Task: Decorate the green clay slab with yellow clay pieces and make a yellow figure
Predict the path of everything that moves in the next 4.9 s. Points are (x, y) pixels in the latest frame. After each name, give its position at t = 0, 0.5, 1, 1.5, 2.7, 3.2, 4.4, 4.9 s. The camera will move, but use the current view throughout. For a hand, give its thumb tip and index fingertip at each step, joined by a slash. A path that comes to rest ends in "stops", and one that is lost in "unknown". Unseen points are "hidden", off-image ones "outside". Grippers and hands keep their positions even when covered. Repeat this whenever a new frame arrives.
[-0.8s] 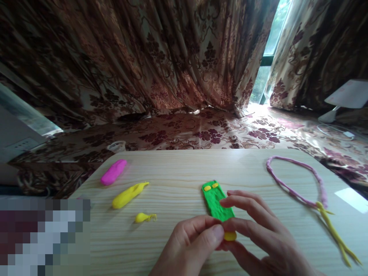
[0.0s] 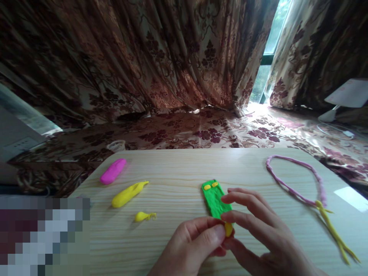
left hand: (225, 224)/(234, 224) (226, 226)/(238, 229) (225, 225)/(235, 223) (223, 221)/(233, 229) (224, 225)/(234, 228) (230, 231)/(236, 224) (226, 226)/(237, 224) (227, 226)/(235, 223)
right hand: (233, 233)/(223, 220) (233, 236)/(221, 223) (232, 234)/(221, 222) (231, 237)/(225, 231) (235, 233)/(225, 229) (236, 234)/(221, 225) (233, 235)/(224, 232) (233, 235)/(222, 229)

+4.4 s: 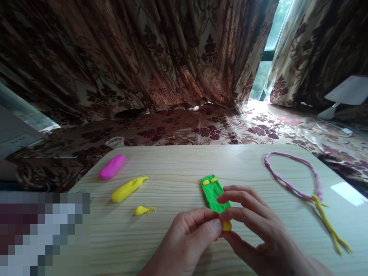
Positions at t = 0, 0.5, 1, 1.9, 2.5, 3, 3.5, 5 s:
left hand: (223, 218)/(234, 217) (224, 219)/(232, 215) (221, 215)/(226, 213) (224, 222)/(231, 219) (222, 220)/(230, 219) (221, 218)/(229, 223) (225, 219)/(230, 218) (225, 226)/(226, 231)
right hand: (230, 227)/(221, 224) (230, 227)/(219, 221) (233, 225)/(221, 212) (229, 228)/(216, 215) (233, 230)/(223, 218) (232, 228)/(222, 224) (232, 230)/(223, 216) (236, 223)/(228, 225)

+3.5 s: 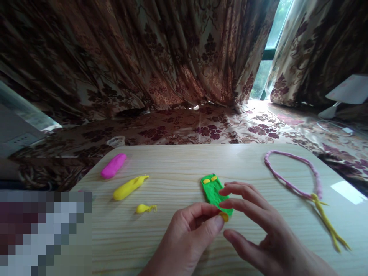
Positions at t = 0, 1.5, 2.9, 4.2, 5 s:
left hand: (225, 216)/(230, 215) (225, 223)/(226, 228) (223, 220)/(228, 222) (223, 214)/(234, 223) (221, 215)/(230, 235)
right hand: (232, 227)/(223, 213) (236, 220)/(228, 222) (232, 219)/(228, 215) (231, 228)/(223, 227) (233, 226)/(227, 225)

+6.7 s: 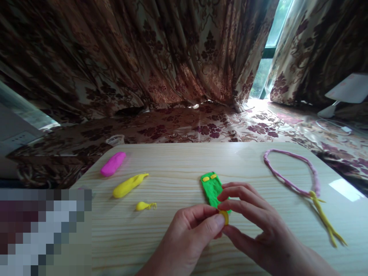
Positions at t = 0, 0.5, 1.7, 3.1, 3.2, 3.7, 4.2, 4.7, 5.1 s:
left hand: (227, 215)/(232, 213) (225, 214)/(230, 212) (222, 214)/(226, 214) (222, 211)/(226, 211) (220, 209)/(224, 211) (226, 217)/(230, 214) (226, 217)/(232, 213) (225, 214)/(230, 212) (224, 214)/(227, 212)
right hand: (227, 228)/(216, 211) (227, 227)/(216, 211) (229, 226)/(219, 218) (232, 222)/(219, 208) (231, 220)/(223, 207) (230, 226)/(219, 206) (229, 226)/(219, 211) stops

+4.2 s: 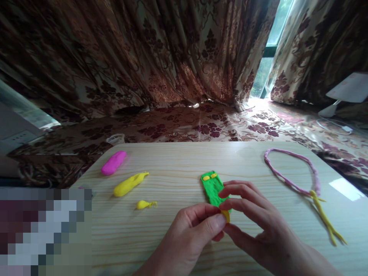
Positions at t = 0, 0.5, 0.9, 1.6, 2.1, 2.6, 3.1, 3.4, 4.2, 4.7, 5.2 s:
left hand: (226, 215)/(232, 212) (225, 212)/(230, 211) (224, 212)/(228, 210) (224, 213)/(228, 212) (223, 210)/(229, 215) (223, 211)/(230, 213) (220, 210)/(228, 211) (222, 212)/(228, 213) (225, 217)/(228, 217) (223, 212)/(228, 211) (227, 219)/(233, 213)
right hand: (229, 225)/(219, 209) (228, 225)/(218, 208) (231, 224)/(218, 208) (230, 225)/(217, 212) (229, 222)/(220, 216) (230, 223)/(220, 214) (228, 223)/(218, 212) (228, 223)/(218, 215) (231, 218)/(229, 218) (230, 222)/(220, 209) (230, 226)/(218, 209)

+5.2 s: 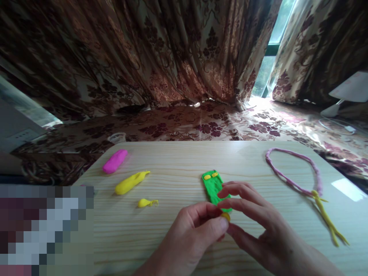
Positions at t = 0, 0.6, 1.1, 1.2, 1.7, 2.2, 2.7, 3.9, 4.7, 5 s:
small flat yellow clay piece: (226, 217) (226, 213) (227, 215) (227, 215) (224, 216) (228, 216) (228, 216) (228, 213) (228, 212) (230, 209)
left hand: (229, 218)/(234, 212) (229, 215)/(234, 212) (230, 216)/(235, 212) (230, 217)/(236, 213) (226, 213)/(230, 211) (227, 214)/(233, 212) (222, 209)/(233, 216) (228, 216)/(237, 217) (227, 217)/(235, 219) (226, 211)/(234, 209)
right hand: (231, 225)/(220, 208) (231, 224)/(221, 208) (231, 222)/(220, 210) (231, 222)/(219, 210) (233, 223)/(220, 204) (233, 222)/(223, 213) (233, 221)/(224, 217) (234, 223)/(229, 213) (233, 219)/(228, 210) (233, 216)/(224, 209)

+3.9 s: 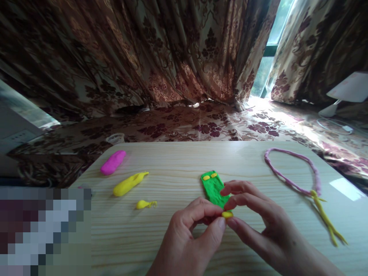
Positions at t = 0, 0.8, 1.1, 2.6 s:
left hand: (227, 217)/(236, 219) (226, 218)/(234, 220) (225, 213)/(232, 210) (225, 212)/(235, 221)
right hand: (232, 224)/(228, 215) (232, 220)/(227, 211) (232, 217)/(223, 210) (228, 226)/(220, 218)

